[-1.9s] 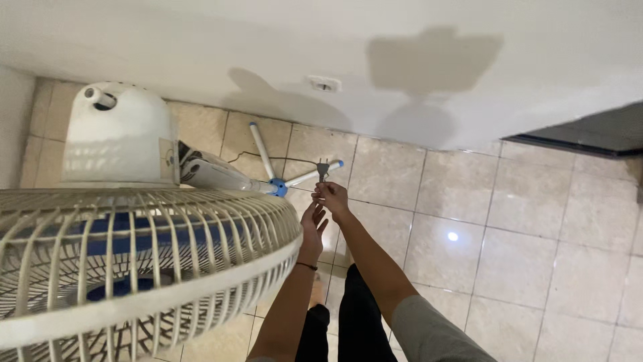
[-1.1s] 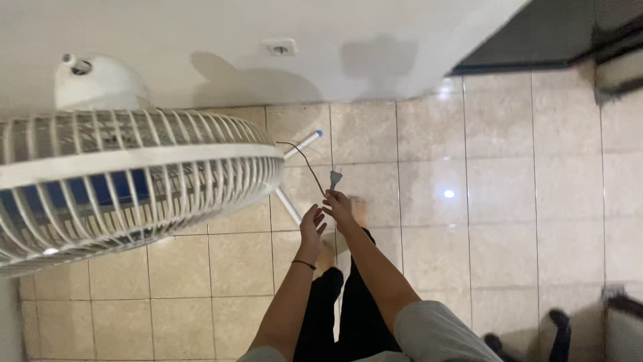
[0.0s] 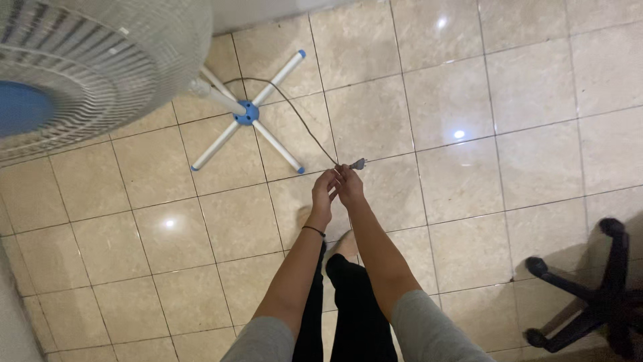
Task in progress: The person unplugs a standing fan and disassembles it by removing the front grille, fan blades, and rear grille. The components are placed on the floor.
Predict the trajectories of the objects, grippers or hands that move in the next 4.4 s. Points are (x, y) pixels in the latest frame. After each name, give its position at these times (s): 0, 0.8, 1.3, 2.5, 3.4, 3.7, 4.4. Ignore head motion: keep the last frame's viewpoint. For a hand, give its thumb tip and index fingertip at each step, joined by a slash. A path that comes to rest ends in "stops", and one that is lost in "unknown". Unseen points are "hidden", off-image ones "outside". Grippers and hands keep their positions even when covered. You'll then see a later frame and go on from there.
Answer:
grey power plug with cord: (358, 164) (363, 147) stops
white front grille with blue centre: (60, 96) (60, 96) (60, 96) outside outside outside outside
white standing fan with blue blades: (80, 50) (80, 50) (80, 50) outside outside outside outside
left hand: (326, 175)/(332, 172) (328, 191)/(335, 187) (282, 176)/(293, 164) unknown
right hand: (346, 164)/(339, 163) (356, 181)/(347, 175) (315, 164)/(309, 157) unknown

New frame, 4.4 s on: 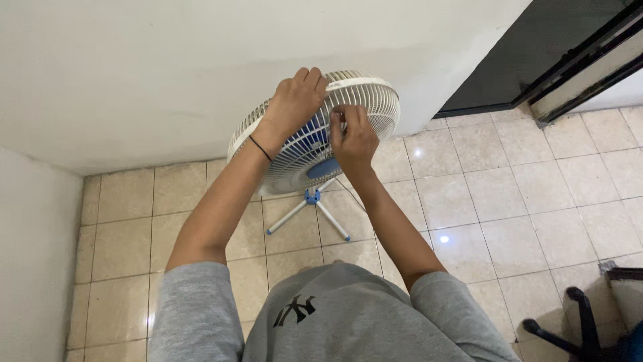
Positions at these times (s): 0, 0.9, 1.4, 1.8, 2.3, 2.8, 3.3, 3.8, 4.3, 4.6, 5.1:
white front grille with blue centre: (320, 144) (326, 155) (324, 148) stops
white standing fan with blue blades: (314, 123) (320, 135) stops
left hand: (321, 95)/(315, 89) (328, 105)/(326, 95) (323, 99)/(321, 85) (321, 142)/(312, 127) (314, 143)/(311, 130) (317, 158)/(315, 126) (327, 161)/(311, 117) (328, 162)/(312, 120) (333, 155)/(311, 106) (330, 158)/(313, 109) (326, 157)/(309, 112)
right hand: (335, 115)/(336, 111) (334, 120)/(343, 114) (333, 114)/(339, 115) (334, 114)/(338, 118) (332, 110)/(338, 111) (327, 100)/(325, 90) stops

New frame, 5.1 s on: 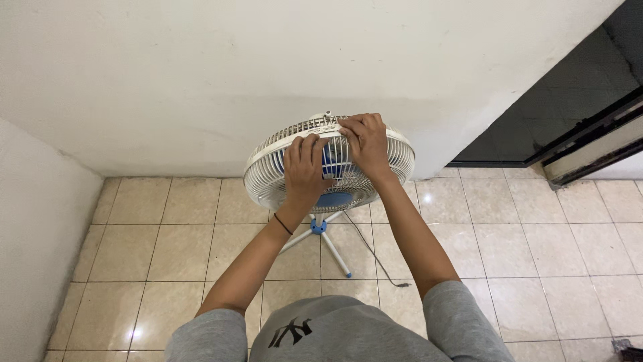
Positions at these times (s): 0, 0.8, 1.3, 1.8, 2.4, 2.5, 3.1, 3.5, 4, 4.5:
white front grille with blue centre: (331, 178) (333, 181) (332, 182) (334, 188) (335, 189) (336, 187) (338, 187) (342, 185) (338, 194) (341, 195)
white standing fan with blue blades: (330, 158) (331, 160) (331, 162) (332, 168) (333, 165) (334, 162) (336, 165) (341, 163) (337, 174) (340, 172)
left hand: (336, 184)/(325, 140) (334, 174)/(325, 138) (337, 187)/(326, 143) (331, 151)/(327, 145) (336, 142)/(332, 137) (336, 141)/(332, 135) (338, 152)/(332, 146) (340, 153)/(335, 147) (335, 155)/(329, 149) (338, 150)/(335, 143)
right hand: (342, 129)/(340, 122) (333, 163)/(365, 148) (346, 153)/(367, 148) (346, 168)/(369, 156) (354, 173)/(392, 151) (355, 173)/(394, 151) (364, 171)/(384, 156) (359, 156)/(363, 152) (326, 172)/(342, 161) (328, 173)/(346, 169)

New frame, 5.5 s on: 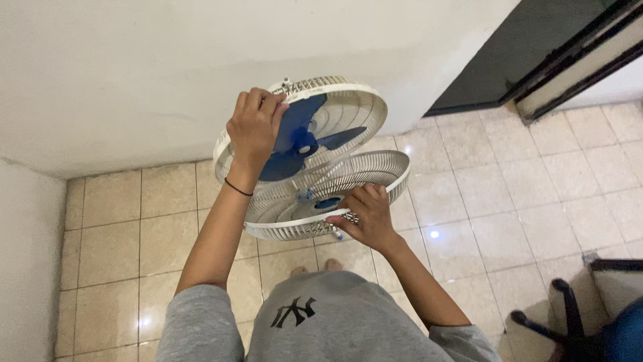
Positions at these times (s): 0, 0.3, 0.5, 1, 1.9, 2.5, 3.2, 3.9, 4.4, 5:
white front grille with blue centre: (328, 199) (326, 205) (336, 197) (334, 209) (331, 200) (344, 203) (352, 203) (336, 197) (345, 204) (356, 240)
white standing fan with blue blades: (302, 138) (305, 134) (309, 140) (310, 142) (312, 146) (320, 149) (315, 154) (313, 147) (304, 151) (296, 157)
left hand: (286, 105)/(280, 99) (290, 100)/(284, 94) (299, 109)/(293, 101) (309, 118)/(303, 109) (215, 198)/(215, 194) (260, 206)/(259, 206) (254, 201)/(253, 206) (262, 204)/(256, 208) (251, 201)/(254, 205) (251, 199)/(252, 199)
right hand: (326, 224)/(341, 209) (326, 246)/(340, 230) (350, 214)/(365, 204) (347, 216)/(360, 231) (358, 191)/(368, 211) (386, 193)/(396, 216) (416, 185)/(418, 209) (366, 185)/(375, 205) (399, 208)/(396, 221) (418, 264)/(408, 273)

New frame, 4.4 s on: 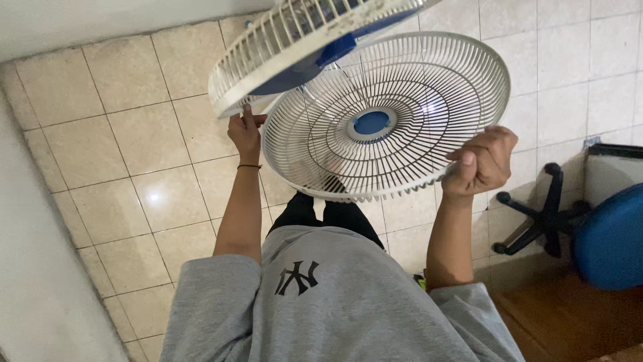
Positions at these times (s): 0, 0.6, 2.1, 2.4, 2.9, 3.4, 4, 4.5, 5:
white front grille with blue centre: (377, 121) (385, 164) (378, 160) (373, 158) (370, 152) (357, 155) (381, 158) stops
white standing fan with blue blades: (321, 38) (307, 48) (338, 46) stops
left hand: (248, 105)/(252, 109) (248, 102)/(248, 100) (314, 194)/(303, 183) (319, 186)/(309, 174) (315, 179)/(308, 170) (306, 183)/(296, 178) (319, 185)/(306, 179) (344, 168)/(337, 161) (308, 113)/(309, 107)
right hand: (469, 150)/(453, 159) (461, 198)/(442, 200) (391, 216)/(389, 218) (374, 217)/(373, 221) (353, 211)/(358, 212) (343, 208)/(348, 206) (346, 210)/(344, 211) (363, 185)/(360, 183) (346, 125)/(342, 119)

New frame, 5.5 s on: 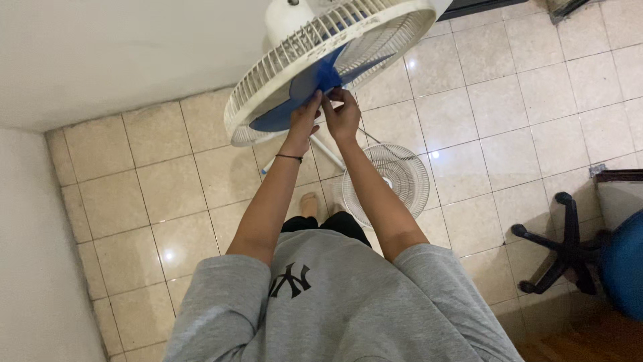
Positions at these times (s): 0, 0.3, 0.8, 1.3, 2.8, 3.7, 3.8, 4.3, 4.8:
blue and white blade cap nut: (330, 90) (338, 91) (325, 82) (331, 80) (317, 79) (323, 77) (327, 74) (327, 74) (333, 70)
left hand: (318, 94)/(324, 103) (328, 87)/(331, 104) (317, 71)/(317, 94) (320, 73)/(321, 94) (310, 72)/(311, 91) (321, 67)/(321, 88) (319, 63)/(320, 84) (319, 63)/(316, 85) (324, 60)/(324, 80)
right hand: (325, 97)/(333, 91) (332, 93)/(337, 91) (320, 84)/(326, 86) (324, 83)/(331, 86) (320, 82)/(314, 92) (320, 81)/(329, 78) (324, 80)/(334, 75) (321, 78)/(329, 77) (327, 77)/(343, 70)

